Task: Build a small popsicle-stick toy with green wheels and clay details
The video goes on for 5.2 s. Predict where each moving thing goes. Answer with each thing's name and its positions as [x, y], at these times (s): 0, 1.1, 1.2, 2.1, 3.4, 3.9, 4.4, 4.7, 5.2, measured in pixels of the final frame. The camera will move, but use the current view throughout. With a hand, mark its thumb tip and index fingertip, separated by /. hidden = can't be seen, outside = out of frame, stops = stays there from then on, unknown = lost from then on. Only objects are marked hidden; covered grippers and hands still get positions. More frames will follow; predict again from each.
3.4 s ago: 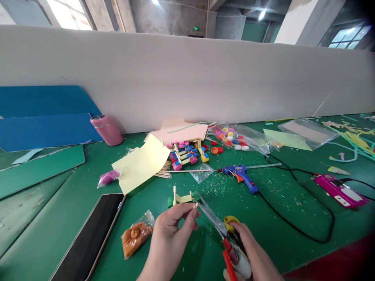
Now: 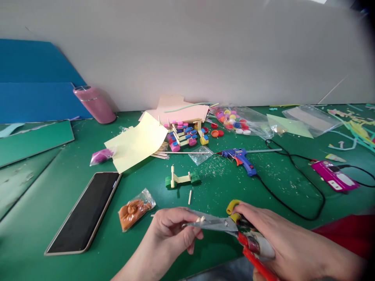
red and yellow handled scissors: [241, 232] [234, 238] [232, 240] [239, 220] [225, 244] [225, 239] [224, 233] [224, 230] [222, 227]
short wooden stick: [202, 220] [196, 210] [196, 207] [209, 189] [199, 207] [198, 206] [197, 204] [195, 203] [193, 200]
left hand: [199, 229]/[203, 224] [195, 218]/[196, 222] [191, 217]/[197, 214] [182, 201]/[183, 200] [193, 216]/[202, 220] unknown
right hand: [253, 276]/[232, 221] [237, 260]/[224, 239] [235, 264]/[222, 241] [231, 221]/[234, 231] [218, 270]/[215, 248] unknown

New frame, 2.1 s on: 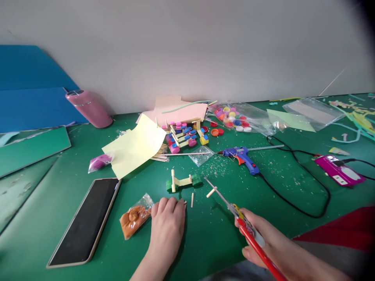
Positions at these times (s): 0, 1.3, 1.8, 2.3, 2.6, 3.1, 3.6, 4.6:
red and yellow handled scissors: [244, 223] [231, 248] [230, 243] [229, 238] [228, 235] [226, 232] [222, 227] [220, 227]
short wooden stick: [212, 192] [201, 214] [201, 212] [200, 211] [197, 209] [195, 206] [192, 207] [190, 204]
left hand: [184, 205]/[185, 203] [196, 224]/[205, 227] unknown
right hand: [236, 226]/[239, 235] [225, 276]/[220, 253] unknown

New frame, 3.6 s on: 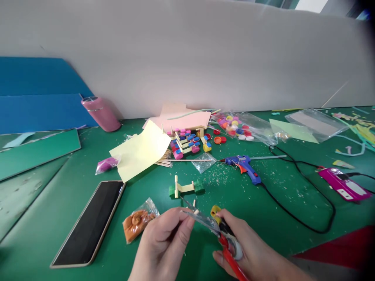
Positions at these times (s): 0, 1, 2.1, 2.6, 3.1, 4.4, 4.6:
red and yellow handled scissors: [224, 236] [221, 236] [222, 242] [223, 246] [220, 243] stops
short wooden stick: [195, 213] [194, 210] [193, 218] [193, 223] [189, 215] [192, 216] [192, 217]
left hand: [196, 222]/[196, 236] [194, 218]/[196, 235] [194, 225]/[200, 233] [191, 223]/[197, 239] [187, 225]/[191, 225] [190, 226]/[197, 231] [191, 223]/[191, 239]
right hand: [219, 257]/[218, 234] [216, 265]/[213, 234] [218, 277]/[213, 235] [222, 274]/[218, 245] [215, 270]/[213, 241] [216, 279]/[214, 246] [216, 277]/[213, 245]

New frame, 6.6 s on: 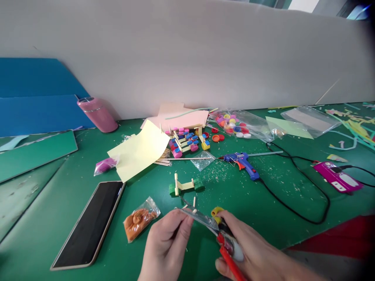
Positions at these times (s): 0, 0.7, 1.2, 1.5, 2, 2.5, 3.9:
red and yellow handled scissors: [223, 235] [224, 238] [223, 246] [223, 247] [249, 199] [244, 208] [241, 238]
short wooden stick: [194, 212] [197, 218] [196, 219] [197, 217] [191, 210] [195, 213] [201, 229]
left hand: [193, 219]/[197, 233] [195, 223]/[200, 231] [194, 222]/[200, 238] [196, 228]/[203, 237] [191, 212]/[197, 215] [197, 213]/[204, 220] [199, 235]/[206, 239]
right hand: [221, 267]/[218, 234] [225, 278]/[215, 232] [224, 269]/[217, 244] [222, 276]/[217, 245] [236, 207]/[240, 203] [237, 223]/[238, 209] [242, 262]/[239, 235]

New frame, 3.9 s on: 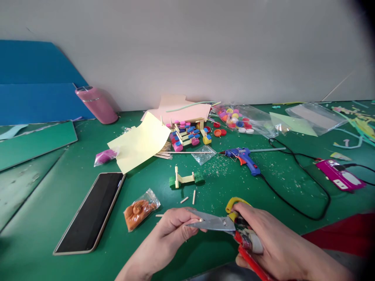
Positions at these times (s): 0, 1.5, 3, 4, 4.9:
red and yellow handled scissors: [240, 231] [241, 236] [247, 197] stops
short wooden stick: [200, 221] [200, 227] [167, 212] [169, 214] [181, 193]
short wooden stick: [194, 197] [194, 197] [192, 201] [197, 215] [181, 200]
left hand: [198, 227]/[206, 232] [198, 232]/[207, 239] [163, 219]/[169, 211] [167, 221]/[171, 215] [184, 194]/[187, 204]
right hand: [240, 254]/[238, 228] [237, 257]/[239, 233] [196, 202]/[190, 202] [199, 202]/[196, 202] [182, 196]/[183, 195]

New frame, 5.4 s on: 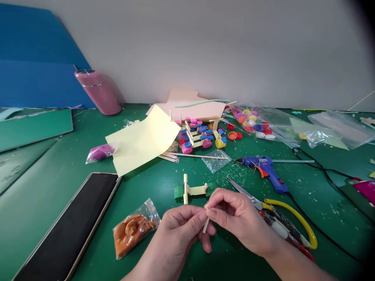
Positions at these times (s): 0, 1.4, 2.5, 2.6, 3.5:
blue hot glue gun: [265, 168] [265, 168] [289, 162] [284, 162] [242, 186]
short wooden stick: [206, 211] [214, 213] [214, 211] [210, 206] [225, 223]
short wooden stick: [206, 224] hidden [220, 213] stops
left hand: [212, 212]/[216, 228] [217, 219]/[216, 230] [215, 217]/[216, 219] [211, 212]/[212, 214] [225, 227]/[229, 237]
right hand: [208, 212]/[208, 217] [217, 209]/[215, 211] [288, 175]/[281, 171] [287, 174]/[279, 169] [228, 214]/[232, 205]

